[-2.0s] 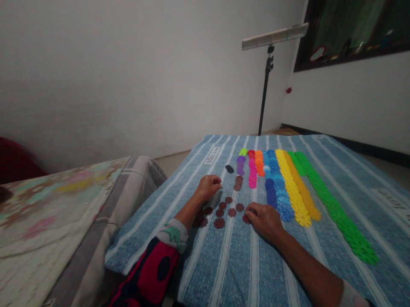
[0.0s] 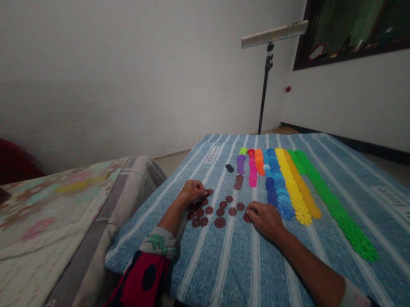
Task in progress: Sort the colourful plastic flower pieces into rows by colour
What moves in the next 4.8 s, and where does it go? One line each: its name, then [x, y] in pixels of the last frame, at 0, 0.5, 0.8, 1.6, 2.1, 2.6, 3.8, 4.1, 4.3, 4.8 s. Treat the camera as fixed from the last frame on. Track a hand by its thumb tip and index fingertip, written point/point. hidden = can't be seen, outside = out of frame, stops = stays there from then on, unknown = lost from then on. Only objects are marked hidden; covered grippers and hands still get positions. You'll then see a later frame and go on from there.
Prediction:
brown plastic flower piece: [209, 192] [234, 187] [238, 186] [237, 188] [237, 188] [237, 188] hidden hidden hidden hidden
brown plastic flower piece: [229, 200] [229, 200] [229, 200] [229, 200] [229, 200] [229, 199] [235, 191] stops
brown plastic flower piece: hidden hidden hidden [210, 192] [221, 194] hidden hidden hidden hidden hidden
left hand: [208, 194]/[203, 192] [234, 190]/[231, 188] [235, 188]/[235, 185] [210, 194]/[209, 192] [222, 195]/[221, 194] [229, 201]/[226, 201] [218, 192]/[217, 191] [201, 195]/[199, 199] [196, 199]/[195, 203] [193, 212]/[192, 213]

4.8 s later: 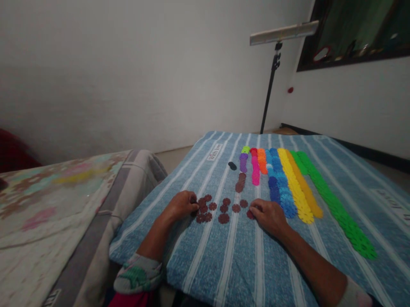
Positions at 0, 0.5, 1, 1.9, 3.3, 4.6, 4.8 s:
brown plastic flower piece: [208, 198] [208, 198] [216, 193] [216, 194] [216, 196] [239, 188] [239, 189]
left hand: [196, 207]/[195, 208] [206, 205]/[206, 204] [216, 203]/[214, 202] [214, 197]/[216, 193] [218, 196]/[216, 195] [239, 190]/[240, 189] [238, 188]/[240, 186]

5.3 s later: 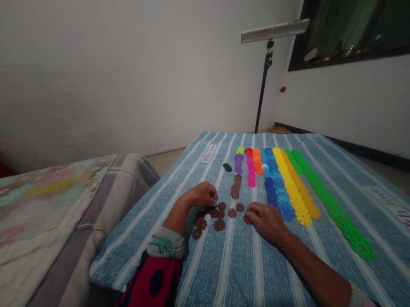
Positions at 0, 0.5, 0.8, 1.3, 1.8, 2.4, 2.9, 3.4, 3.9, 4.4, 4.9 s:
brown plastic flower piece: [222, 206] [222, 206] [222, 206] [222, 206] [222, 206] [222, 206] [225, 205] [225, 205] [233, 195] [234, 196] [234, 199]
left hand: [214, 206]/[215, 203] [211, 214]/[210, 209] [212, 213]/[211, 209] [215, 202]/[214, 199] [211, 205]/[211, 204] [220, 201]/[221, 200] [224, 206]/[226, 206] [224, 208]/[225, 206] [233, 198]/[232, 197] [232, 196]/[236, 192] [221, 199]/[221, 201]

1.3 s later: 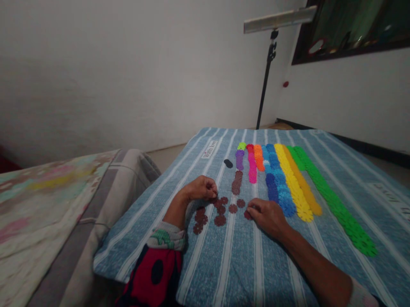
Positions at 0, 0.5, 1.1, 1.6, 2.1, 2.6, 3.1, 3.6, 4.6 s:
brown plastic flower piece: [224, 200] [224, 200] [224, 200] [225, 200] [226, 201] [234, 191] [235, 192] stops
left hand: [215, 198]/[214, 195] [211, 200]/[211, 199] [221, 197]/[221, 195] [224, 201]/[226, 202] [225, 204]/[226, 201] [233, 194]/[232, 193] [233, 192]/[237, 188] [222, 195]/[221, 196] [212, 181]/[213, 183]

